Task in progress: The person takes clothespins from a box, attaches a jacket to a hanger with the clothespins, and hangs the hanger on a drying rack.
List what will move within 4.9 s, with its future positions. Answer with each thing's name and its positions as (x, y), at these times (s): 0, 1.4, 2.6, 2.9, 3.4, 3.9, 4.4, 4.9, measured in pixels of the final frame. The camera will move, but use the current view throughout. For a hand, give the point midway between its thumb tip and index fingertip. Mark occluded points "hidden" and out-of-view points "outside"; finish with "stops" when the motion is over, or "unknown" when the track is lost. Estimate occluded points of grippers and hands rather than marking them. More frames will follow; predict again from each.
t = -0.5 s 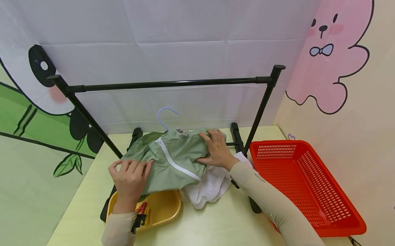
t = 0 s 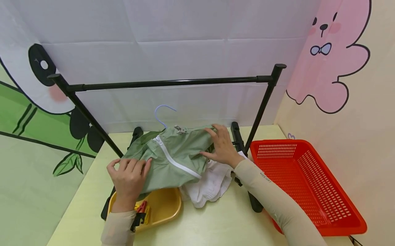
green jacket on a blue hanger: (172, 157) (172, 155) (170, 150) (170, 148) (170, 143) (170, 139) stops
left hand: (141, 160) (137, 160) (131, 153) (130, 151) (127, 146) (126, 139) (127, 136) (127, 134)
right hand: (197, 141) (244, 114) (255, 112) stops

